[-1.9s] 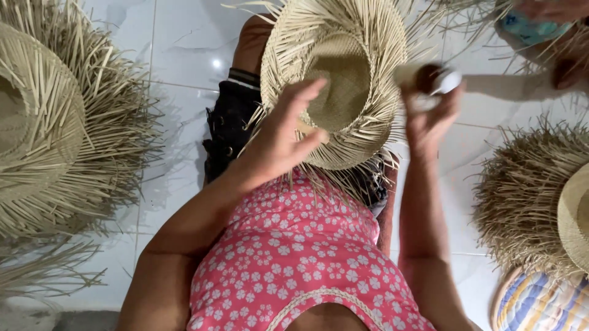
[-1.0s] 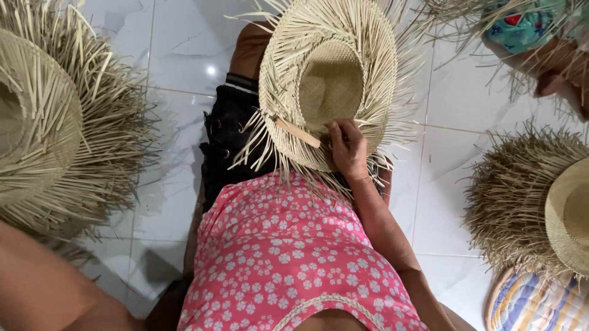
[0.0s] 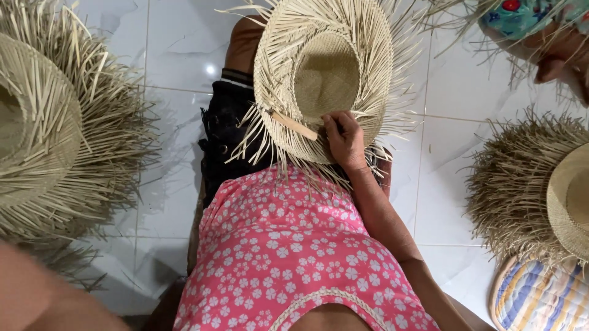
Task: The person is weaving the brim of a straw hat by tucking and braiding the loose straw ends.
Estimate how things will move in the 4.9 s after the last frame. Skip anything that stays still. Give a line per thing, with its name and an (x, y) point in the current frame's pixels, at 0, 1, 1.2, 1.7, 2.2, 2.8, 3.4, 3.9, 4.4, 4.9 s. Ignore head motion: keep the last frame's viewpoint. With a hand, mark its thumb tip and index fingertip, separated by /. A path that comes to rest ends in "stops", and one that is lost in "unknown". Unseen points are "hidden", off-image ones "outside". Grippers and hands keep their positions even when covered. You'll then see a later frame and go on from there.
woven straw hat with fringed brim: (324, 74) (331, 78) (334, 80) (334, 80) (333, 78) stops
left hand: (2, 105)/outside (265, 114)/(269, 113) (248, 105)/(256, 94) (259, 117)/(260, 113) (249, 114)/(247, 120) (256, 109)/(255, 104) (268, 109)/(253, 98) (264, 116)/(262, 133) (263, 107)/(262, 109) (261, 107)/(261, 105)
right hand: (326, 117)/(324, 120) (282, 125)/(280, 110) (287, 122)/(283, 110) (286, 121)/(275, 108) (286, 123)/(276, 111) (285, 123)/(274, 110) (282, 127)/(274, 114) (283, 123)/(270, 110) (290, 130)/(270, 110) (308, 145)/(286, 124)

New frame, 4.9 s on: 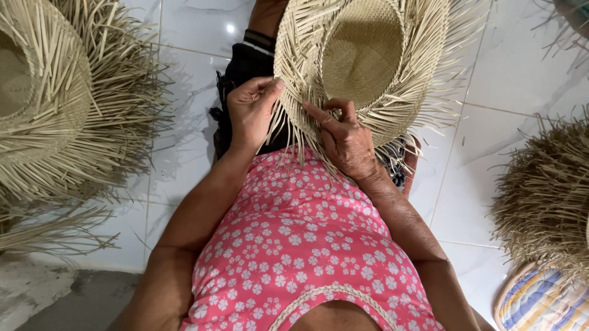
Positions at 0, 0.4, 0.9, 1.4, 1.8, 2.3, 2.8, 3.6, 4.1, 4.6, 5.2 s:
left hand: (281, 83)/(280, 82) (277, 79)/(278, 80) (280, 87)/(278, 77) (285, 84)/(279, 74) (282, 83)/(276, 76) (279, 80)/(276, 76) (270, 87)/(276, 76) (274, 90)/(277, 79) (243, 89)/(258, 74) (274, 98)/(276, 95) (268, 91)/(269, 86)
right hand: (327, 130)/(306, 104) (328, 129)/(308, 106) (315, 114)/(303, 97) (309, 111)/(294, 94) (309, 109)/(292, 92) (301, 106)/(289, 89) (299, 108)/(286, 92) (296, 101)/(288, 90) stops

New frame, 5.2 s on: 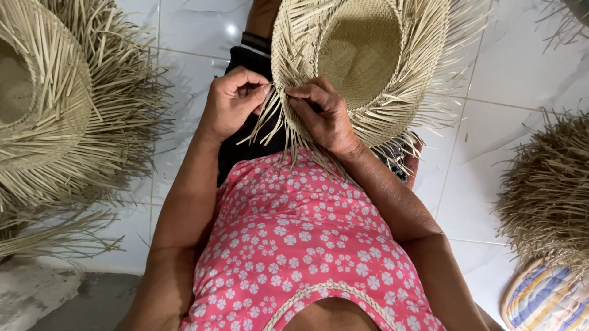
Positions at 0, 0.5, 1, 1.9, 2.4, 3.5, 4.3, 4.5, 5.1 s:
left hand: (266, 89)/(267, 85) (267, 88)/(270, 83) (267, 87)/(271, 82) (270, 85)/(268, 80) (271, 86)/(270, 80) (258, 91)/(251, 64) (279, 86)/(280, 87) (278, 87)/(278, 88) (274, 82)/(276, 93)
right hand: (291, 102)/(285, 90) (292, 102)/(285, 91) (292, 103)/(287, 92) (292, 104)/(286, 93) (293, 103)/(287, 92) (301, 108)/(289, 90) (319, 123)/(300, 100) (323, 128)/(305, 106) (322, 127)/(303, 105)

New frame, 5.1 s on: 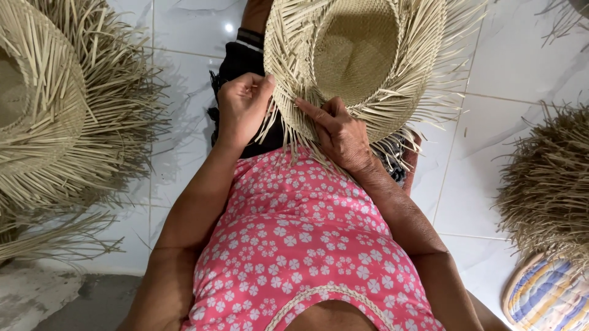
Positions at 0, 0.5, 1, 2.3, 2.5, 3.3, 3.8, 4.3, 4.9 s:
left hand: (269, 80)/(271, 90) (265, 76)/(270, 88) (273, 77)/(274, 92) (276, 83)/(274, 76) (275, 83)/(273, 78) (266, 93)/(271, 81) (267, 94)/(272, 80) (265, 95)/(273, 87) (270, 109)/(272, 104)
right hand: (319, 124)/(299, 102) (317, 124)/(299, 102) (319, 123)/(298, 101) (299, 106)/(286, 95) (298, 106)/(286, 92) (295, 107)/(283, 94) (290, 103)/(285, 95) stops

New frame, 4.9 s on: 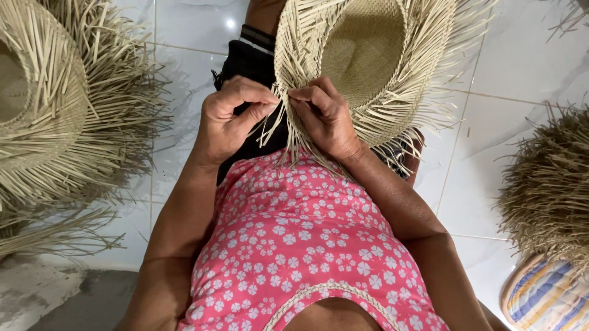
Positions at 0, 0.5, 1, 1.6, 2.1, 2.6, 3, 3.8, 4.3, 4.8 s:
left hand: (274, 108)/(276, 103) (270, 90)/(271, 84) (270, 89)/(270, 81) (279, 89)/(268, 69) (291, 96)/(286, 104) (281, 92)/(280, 95) (280, 88)/(279, 89) (277, 86)/(278, 88) (264, 78)/(272, 86) (277, 71)/(276, 90)
right hand: (294, 101)/(291, 94) (291, 101)/(288, 93) (292, 100)/(288, 91) (293, 107)/(288, 93) (295, 105)/(288, 92) (312, 117)/(294, 93) (330, 133)/(312, 111) (332, 137)/(315, 113) (345, 139)/(332, 117) (340, 131)/(327, 109)

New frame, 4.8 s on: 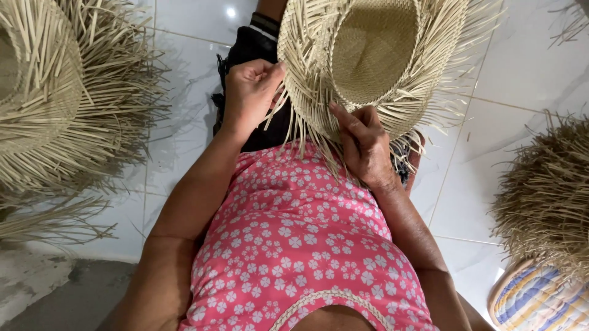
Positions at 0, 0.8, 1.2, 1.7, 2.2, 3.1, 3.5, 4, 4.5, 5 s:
left hand: (283, 66)/(282, 85) (286, 80)/(281, 74) (283, 77)/(280, 72) (276, 86)/(281, 73) (278, 87)/(281, 74) (250, 94)/(266, 76) (279, 85)/(287, 83) (273, 90)/(276, 87) (276, 85)/(278, 82) (278, 83)/(275, 80)
right hand: (345, 130)/(333, 107) (317, 108)/(299, 92) (307, 102)/(290, 86) (306, 102)/(292, 90) (302, 101)/(292, 88) (298, 96)/(294, 90) stops

